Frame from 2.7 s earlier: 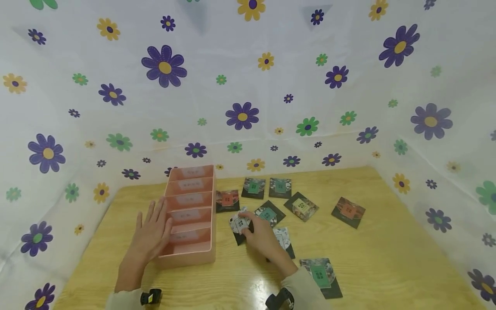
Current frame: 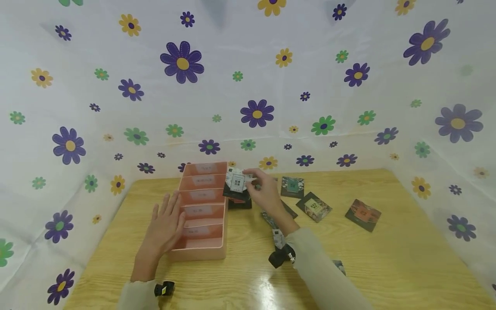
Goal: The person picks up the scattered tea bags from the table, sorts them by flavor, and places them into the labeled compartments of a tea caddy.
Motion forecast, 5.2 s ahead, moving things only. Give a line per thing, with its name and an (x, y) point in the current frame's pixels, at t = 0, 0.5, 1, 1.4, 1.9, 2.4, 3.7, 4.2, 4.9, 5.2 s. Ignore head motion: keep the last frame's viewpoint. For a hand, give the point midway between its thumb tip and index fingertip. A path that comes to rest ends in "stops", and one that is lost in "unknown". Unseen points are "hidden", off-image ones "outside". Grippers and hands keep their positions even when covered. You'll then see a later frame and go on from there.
white and black tea bag: (236, 184) (223, 179) (214, 181) (212, 183) (210, 190) (209, 193) (213, 198) stops
right hand: (245, 177) (233, 171) (225, 174) (223, 177) (221, 185) (220, 188) (238, 184) (246, 188) (241, 193) (241, 193)

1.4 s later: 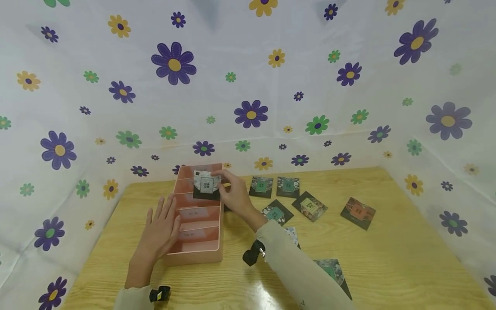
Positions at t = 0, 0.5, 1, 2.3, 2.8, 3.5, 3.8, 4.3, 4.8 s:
white and black tea bag: (207, 185) (205, 192) (204, 195) (208, 199) stops
red and black tea bag: (232, 202) (232, 202) (232, 202) (232, 202) (232, 202) (230, 199) (232, 199) (239, 198) (243, 198)
right hand: (217, 179) (216, 186) (215, 190) (234, 186) (242, 189) (236, 194) (237, 194) (240, 193) (246, 189)

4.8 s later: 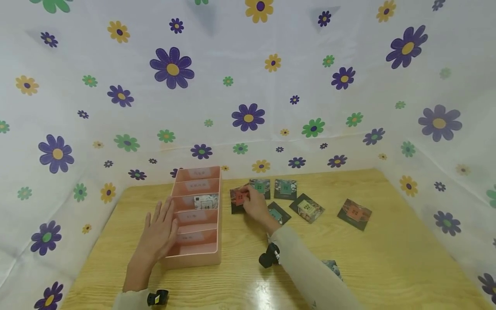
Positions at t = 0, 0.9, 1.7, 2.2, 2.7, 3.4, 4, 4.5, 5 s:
red and black tea bag: (240, 200) (251, 197) (255, 192) (259, 190) (256, 192) (251, 195) (232, 199) (223, 197) (212, 198)
right hand: (244, 192) (254, 190) (261, 185) (265, 183) (263, 186) (258, 188) (240, 191) (231, 190) (223, 190)

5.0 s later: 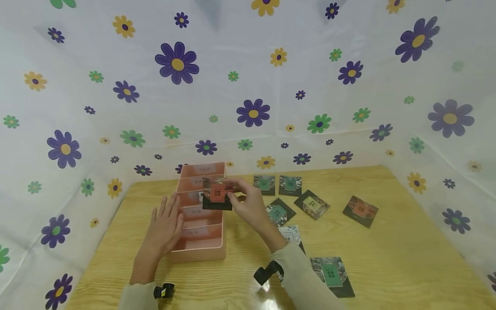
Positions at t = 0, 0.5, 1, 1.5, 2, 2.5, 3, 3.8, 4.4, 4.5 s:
red and black tea bag: (217, 194) (209, 198) (205, 205) (206, 212) (205, 214) (206, 218) stops
right hand: (227, 187) (220, 191) (216, 198) (215, 203) (214, 207) (216, 208) (220, 203) (239, 183) (250, 178) (252, 177)

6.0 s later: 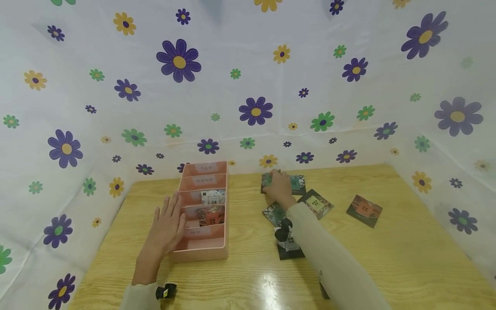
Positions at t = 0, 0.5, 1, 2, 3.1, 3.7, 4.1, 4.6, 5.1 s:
green and black tea bag: (268, 183) (270, 183) (270, 181) (274, 181) (264, 181) (249, 188) (247, 189) (236, 196) (226, 204)
right hand: (268, 180) (271, 176) (273, 174) (278, 176) (271, 175) (257, 183) (254, 185) (243, 190) (232, 198)

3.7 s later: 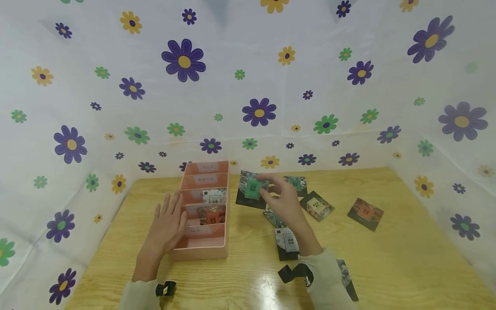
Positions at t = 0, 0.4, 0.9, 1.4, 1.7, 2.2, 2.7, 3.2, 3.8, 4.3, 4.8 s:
green and black tea bag: (252, 189) (248, 190) (237, 197) (227, 205) (219, 209) (211, 218) (207, 225) (207, 232) (209, 237) stops
right hand: (259, 184) (256, 186) (245, 191) (234, 198) (227, 204) (218, 213) (214, 219) (213, 226) (215, 227) (220, 219) (238, 202)

